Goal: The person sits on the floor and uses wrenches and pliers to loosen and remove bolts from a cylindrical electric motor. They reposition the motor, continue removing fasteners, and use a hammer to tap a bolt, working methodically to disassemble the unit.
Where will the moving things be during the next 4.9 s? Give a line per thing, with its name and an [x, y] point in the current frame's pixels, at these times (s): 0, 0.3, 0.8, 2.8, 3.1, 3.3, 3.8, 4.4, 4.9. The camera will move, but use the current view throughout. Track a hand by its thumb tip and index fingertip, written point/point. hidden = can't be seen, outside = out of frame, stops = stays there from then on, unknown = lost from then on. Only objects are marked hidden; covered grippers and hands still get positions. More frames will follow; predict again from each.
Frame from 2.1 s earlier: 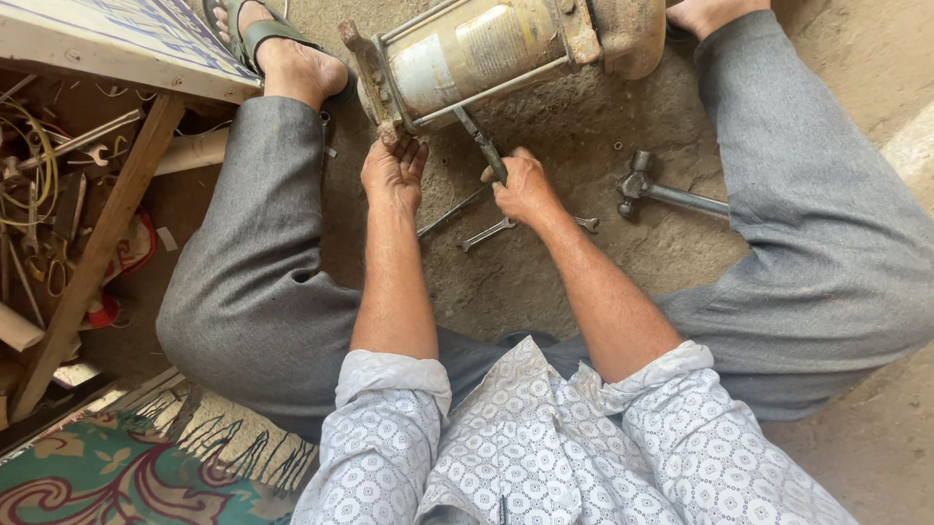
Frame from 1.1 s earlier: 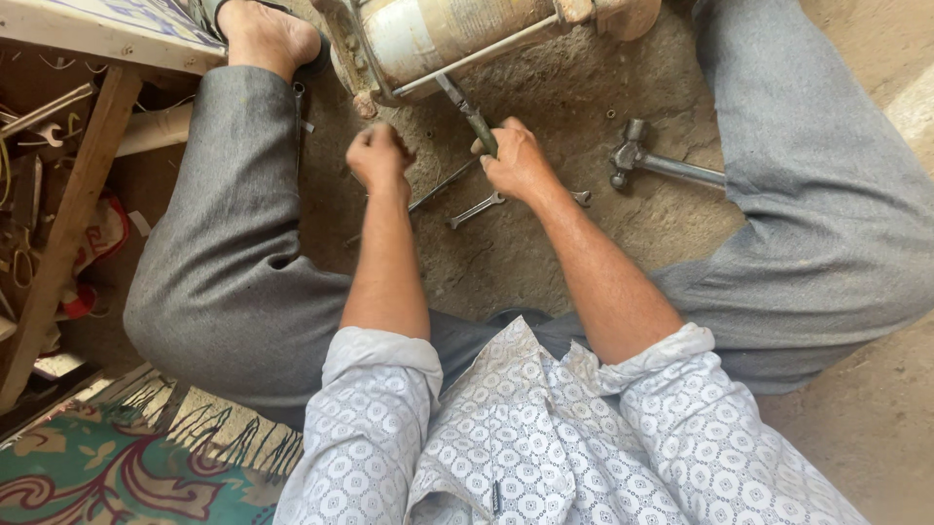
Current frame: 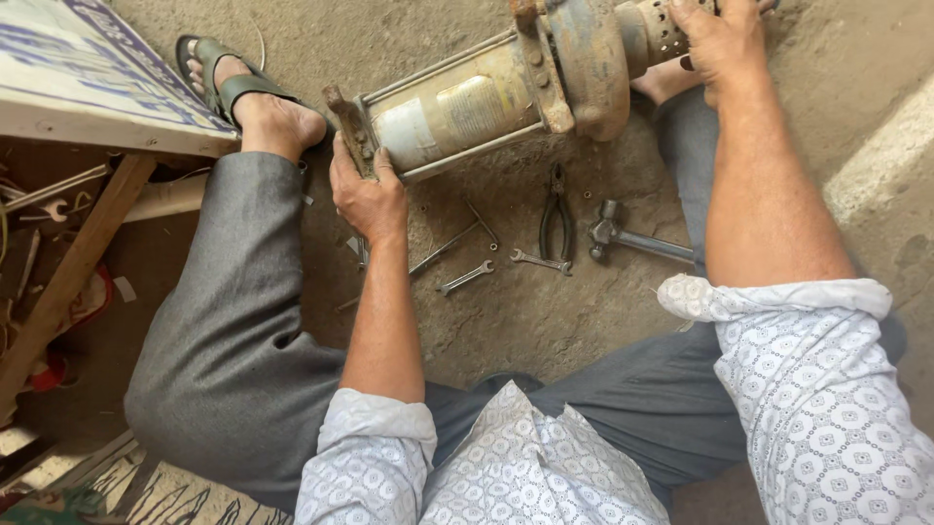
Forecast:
cylindrical electric pump motor: [493, 96] [491, 93] [492, 95] hidden [473, 19] [468, 19] [466, 19] [471, 40] [481, 77]

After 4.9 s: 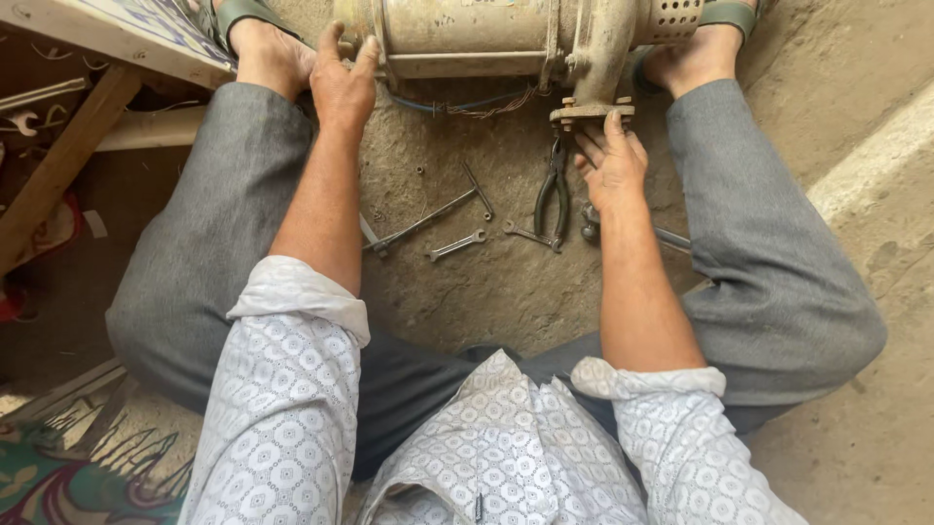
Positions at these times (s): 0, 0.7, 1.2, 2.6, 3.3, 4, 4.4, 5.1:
cylindrical electric pump motor: [504, 29] [504, 18] [497, 52] stops
silver open-ended wrench: [458, 245] [458, 245] [458, 245] [473, 238] [408, 167] [393, 138] stops
silver open-ended wrench: [533, 236] [533, 236] [533, 236] [512, 236] [505, 233] [518, 223] [514, 227] [508, 211]
left hand: [372, 41]/[337, 23] [396, 87]/[375, 79] [407, 84]/[405, 82] [462, 233]/[464, 231] [406, 139]/[414, 144] [395, 132]/[389, 120] [404, 145]/[391, 126] [409, 142]/[393, 123]
right hand: [611, 111]/[605, 115] [548, 114]/[611, 95] [549, 121]/[610, 102] [520, 228]/[521, 228] [509, 242]/[517, 226] [520, 230]/[520, 221] [519, 239]/[518, 229] [508, 217]/[511, 207]

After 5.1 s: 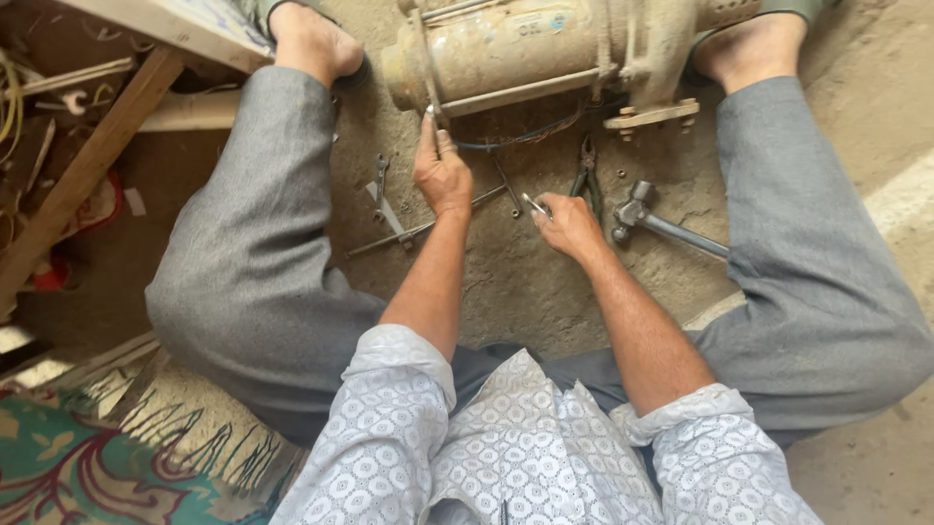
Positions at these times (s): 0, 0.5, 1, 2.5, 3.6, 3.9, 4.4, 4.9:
silver open-ended wrench: [433, 130] [429, 120] [429, 124] [429, 126] [413, 131] [417, 117] [420, 127] [403, 80]
silver open-ended wrench: [539, 207] [637, 100] [640, 90] [612, 83] [588, 134] [585, 121] [594, 110] [582, 158]
left hand: [440, 133]/[425, 113] [432, 122]/[435, 118] [434, 126]/[438, 123] [425, 127]/[439, 144] [408, 131]/[415, 156] [423, 117]/[428, 132] [407, 105]/[413, 94] [416, 64]/[408, 69]
right hand: [536, 213]/[540, 203] [638, 113]/[636, 111] [637, 92]/[625, 116] [600, 121]/[612, 117] [568, 165]/[576, 166] [565, 171]/[586, 150] [574, 123]/[579, 140] [575, 176]/[582, 190]

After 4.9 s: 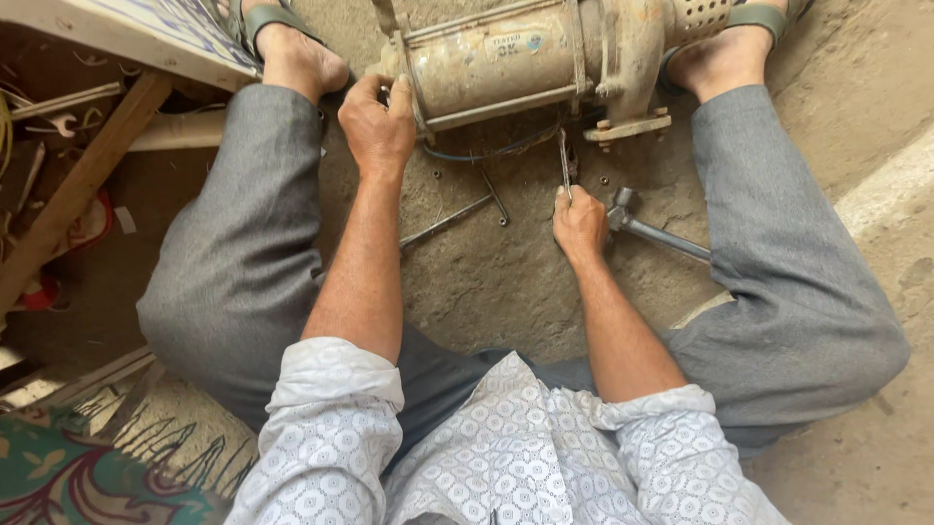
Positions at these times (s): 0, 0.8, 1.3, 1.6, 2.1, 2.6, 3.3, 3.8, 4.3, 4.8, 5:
silver open-ended wrench: [385, 96] [421, 144] [423, 145] [419, 138] [411, 124] hidden hidden [441, 76] [428, 108] [421, 133] [429, 147]
silver open-ended wrench: [565, 166] [621, 101] [608, 86] [579, 148] [569, 136] [522, 157] [544, 154] [638, 123] [755, 85] [633, 65] [632, 82]
left hand: [400, 81]/[393, 85] [433, 165]/[419, 146] [432, 165]/[421, 145] [425, 148]/[418, 135] [417, 131]/[410, 113] [412, 57]/[406, 49] [442, 77]/[420, 61] [454, 64]/[437, 61] [442, 109]/[428, 106] [423, 154]/[413, 141] [434, 158]/[425, 146]
right hand: [560, 184]/[567, 197] [635, 97]/[639, 100] [625, 77]/[630, 88] [580, 168]/[588, 173] [577, 156]/[572, 160] [536, 172]/[534, 173] [563, 174]/[560, 175] outside [783, 85]/[788, 97] [648, 56]/[661, 63] [654, 72]/[663, 82]

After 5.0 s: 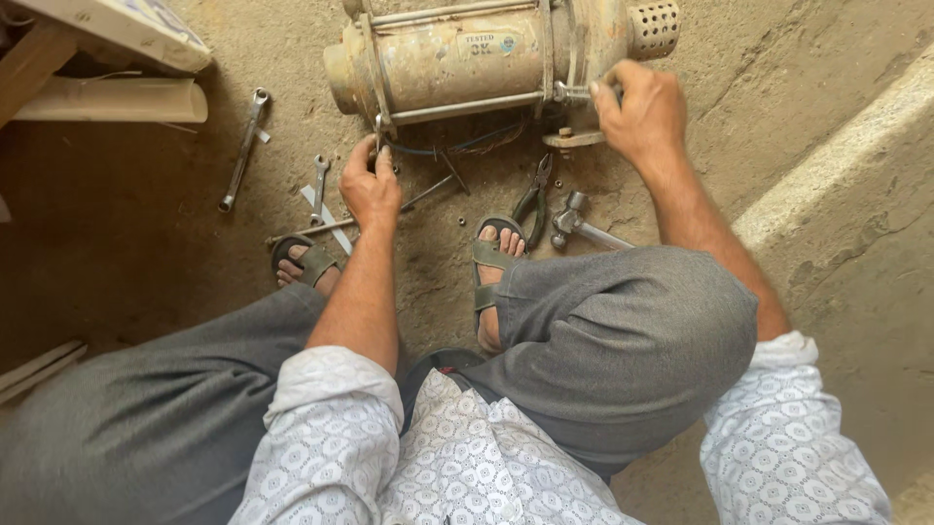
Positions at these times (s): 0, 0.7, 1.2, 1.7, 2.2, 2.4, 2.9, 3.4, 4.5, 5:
silver open-ended wrench: [378, 139] [387, 140] [380, 135] [382, 132] [381, 131] [384, 126] [385, 119] [390, 119] [399, 123] [400, 123]
silver open-ended wrench: [581, 92] [565, 142] [582, 96] [560, 141] [577, 100] [551, 151] [700, 75] hidden hidden hidden
left hand: [383, 150]/[373, 137] [399, 155]/[377, 131] [387, 140]/[374, 119] [386, 133]/[377, 123] [385, 134]/[378, 124] [390, 126]/[382, 121] [392, 124]/[382, 113] [395, 125]/[383, 113] [406, 130]/[394, 118] [407, 132]/[394, 119]
right hand: [601, 85]/[608, 95] [571, 157]/[573, 159] [595, 96]/[602, 99] [567, 148]/[572, 151] [587, 104]/[597, 110] [552, 164]/[565, 165] [665, 96]/[673, 83] [503, 71]/[504, 107] [488, 88]/[485, 108] [481, 95]/[473, 112]

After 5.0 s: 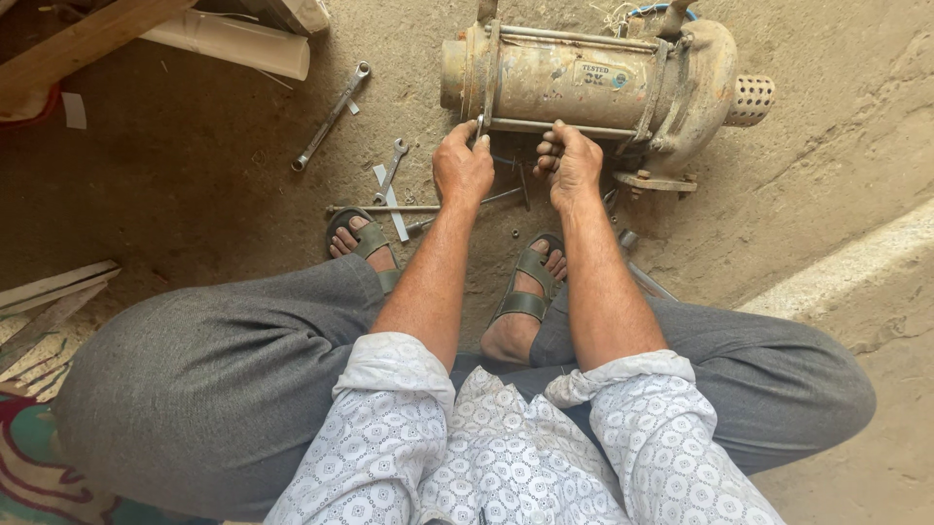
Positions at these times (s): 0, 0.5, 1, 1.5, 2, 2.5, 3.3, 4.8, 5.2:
silver open-ended wrench: [479, 130] [480, 128] [481, 130] [482, 129] [480, 135] [483, 146] [480, 151] [468, 135] [468, 130]
right hand: [563, 123]/[550, 137] [556, 115]/[544, 136] [554, 112]/[543, 136] [552, 117]/[545, 134] [552, 116]/[538, 139] [551, 119]/[538, 137] [542, 119]/[530, 139] [568, 184]/[581, 198] [562, 223]/[590, 232]

